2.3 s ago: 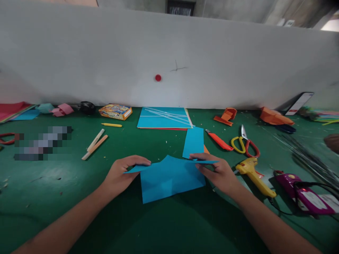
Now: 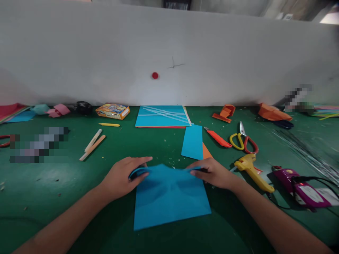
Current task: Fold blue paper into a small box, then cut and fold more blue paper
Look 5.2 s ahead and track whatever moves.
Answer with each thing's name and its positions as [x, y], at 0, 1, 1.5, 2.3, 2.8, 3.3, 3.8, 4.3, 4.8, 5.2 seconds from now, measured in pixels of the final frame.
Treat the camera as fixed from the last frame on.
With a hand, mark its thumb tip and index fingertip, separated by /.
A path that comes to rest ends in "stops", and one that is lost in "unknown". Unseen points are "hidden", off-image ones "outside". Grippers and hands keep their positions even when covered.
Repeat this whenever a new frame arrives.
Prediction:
square blue paper sheet: [171, 193] [167, 180] [171, 184] [166, 164] stops
left hand: [144, 172]/[151, 159] [141, 175]/[156, 174] [152, 206]/[166, 176] [149, 175]/[156, 170] [147, 175]/[154, 175] [147, 174]/[154, 175] [136, 169]/[151, 173] [131, 167]/[145, 173] [141, 167]/[151, 166] [150, 165]/[156, 156]
right hand: [190, 173]/[189, 176] [195, 174]/[180, 162] [189, 187]/[175, 174] [185, 181]/[174, 175] [188, 181]/[176, 176] [187, 181]/[176, 177] [188, 181]/[176, 177] [188, 181]/[176, 177] [188, 181]/[177, 177] [184, 176]/[176, 176]

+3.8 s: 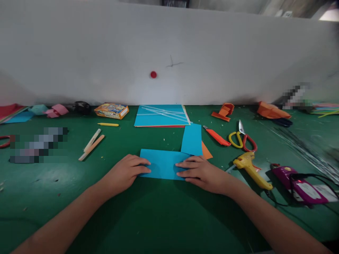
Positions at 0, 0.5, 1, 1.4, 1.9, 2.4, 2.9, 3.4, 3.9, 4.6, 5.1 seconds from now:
square blue paper sheet: [164, 164] [164, 164] [164, 164] [165, 165] [165, 165] [159, 166] [156, 170] [156, 170] [157, 170] [167, 165] [167, 165]
blue paper strip: [192, 140] [192, 140] [192, 140] [192, 140] [192, 140] [192, 140] [192, 140] [192, 140] [192, 140] [199, 140] [199, 139]
orange paper strip: [206, 152] [206, 152] [206, 152] [206, 152] [206, 152] [206, 152] [206, 152] [206, 152] [206, 152] [188, 137] [188, 138]
left hand: [135, 169]/[150, 173] [131, 166]/[144, 172] [140, 166]/[150, 166] [149, 164]/[155, 155] [149, 161]/[155, 156] [147, 163]/[155, 157] [147, 162]/[153, 152] [145, 161]/[147, 151] [146, 161]/[146, 150] [152, 169]/[145, 149] [152, 171]/[146, 150]
right hand: [187, 179]/[176, 176] [187, 179]/[175, 176] [187, 179]/[176, 176] [183, 175]/[175, 175] [180, 170]/[171, 166] [163, 159]/[161, 147] [160, 161]/[154, 146] [158, 161]/[151, 148] [161, 162]/[152, 149] [193, 163]/[183, 151] [199, 160]/[189, 152]

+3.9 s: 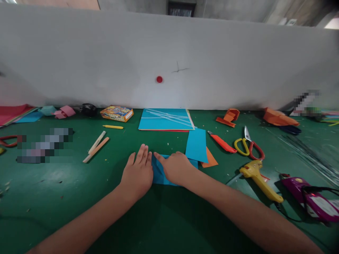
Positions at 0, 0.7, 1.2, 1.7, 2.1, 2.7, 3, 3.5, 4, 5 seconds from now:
square blue paper sheet: [160, 174] [170, 169] [171, 170] [172, 175] [172, 174] [169, 174] [169, 176] [170, 183] [175, 171] [174, 160]
blue paper strip: [197, 145] [204, 145] [204, 144] [204, 142] [205, 144] [205, 147] [210, 155] stops
orange paper strip: [211, 159] [192, 142] [192, 142] [192, 142] [194, 146] [196, 153] [221, 179] stops
left hand: [149, 165]/[150, 153] [155, 173]/[149, 152] [156, 175]/[149, 154] [154, 175]/[151, 158] [154, 190]/[157, 159] [148, 180]/[153, 157] [147, 174]/[153, 158] [142, 154]/[141, 147] [160, 206]/[175, 183] [161, 185]/[164, 187]
right hand: [164, 167]/[155, 153] [197, 169]/[187, 156] [204, 166]/[194, 157] [202, 162]/[195, 152] [207, 174]/[200, 159] [209, 167]/[202, 163] [203, 182]/[191, 163] [197, 163]/[206, 175] [200, 159]/[202, 141] [184, 193]/[179, 190]

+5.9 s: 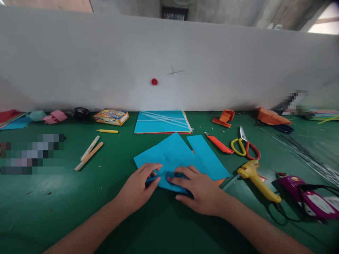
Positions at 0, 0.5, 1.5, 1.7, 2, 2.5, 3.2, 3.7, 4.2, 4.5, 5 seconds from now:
left hand: [157, 177]/[162, 170] [163, 196]/[175, 189] [166, 214]/[178, 193] [166, 219]/[178, 193] [166, 220]/[178, 194] [168, 232]/[175, 195] [145, 202]/[155, 192] [154, 189]/[159, 188] [154, 193]/[159, 193] [153, 198]/[159, 195] [152, 198]/[158, 196]
right hand: [177, 197]/[167, 179] [176, 192]/[169, 174] [178, 192]/[169, 175] [179, 192]/[169, 175] [178, 192]/[169, 176] [178, 192]/[169, 175] [179, 192]/[168, 176] [178, 197]/[168, 175] [178, 198]/[167, 176] [175, 199]/[166, 183] [172, 203]/[163, 191]

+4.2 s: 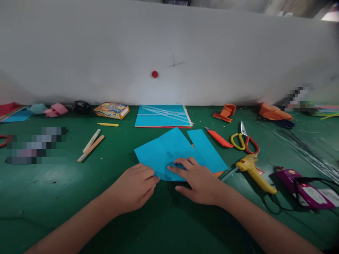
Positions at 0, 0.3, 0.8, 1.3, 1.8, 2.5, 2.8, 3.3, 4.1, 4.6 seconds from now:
square blue paper sheet: [169, 155] [168, 155] [168, 153] [169, 157] [169, 157] [169, 157] [167, 161] [172, 168] [175, 173] [174, 168]
left hand: [154, 184]/[158, 184] [152, 188]/[159, 185] [152, 188]/[157, 186] [153, 186]/[159, 185] [154, 183]/[156, 187] [140, 184]/[143, 191] [144, 182]/[142, 186] [143, 170]/[146, 170] [156, 185]/[160, 179] [157, 186]/[159, 179]
right hand: [176, 189]/[167, 168] [174, 189]/[165, 174] [171, 192]/[162, 182] [190, 188]/[189, 193] [193, 189]/[188, 193] [193, 188]/[189, 192] [200, 171]/[190, 165] [206, 172]/[189, 158] [194, 193]/[183, 192] [189, 192]/[192, 196]

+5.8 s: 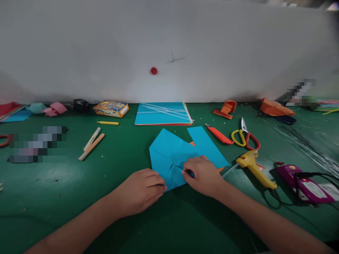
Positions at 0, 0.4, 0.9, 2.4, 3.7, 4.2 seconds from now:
left hand: [163, 193]/[168, 191] [161, 195]/[161, 197] [156, 195]/[157, 197] [150, 204]/[163, 199] [149, 195]/[159, 201] [148, 193]/[165, 195]

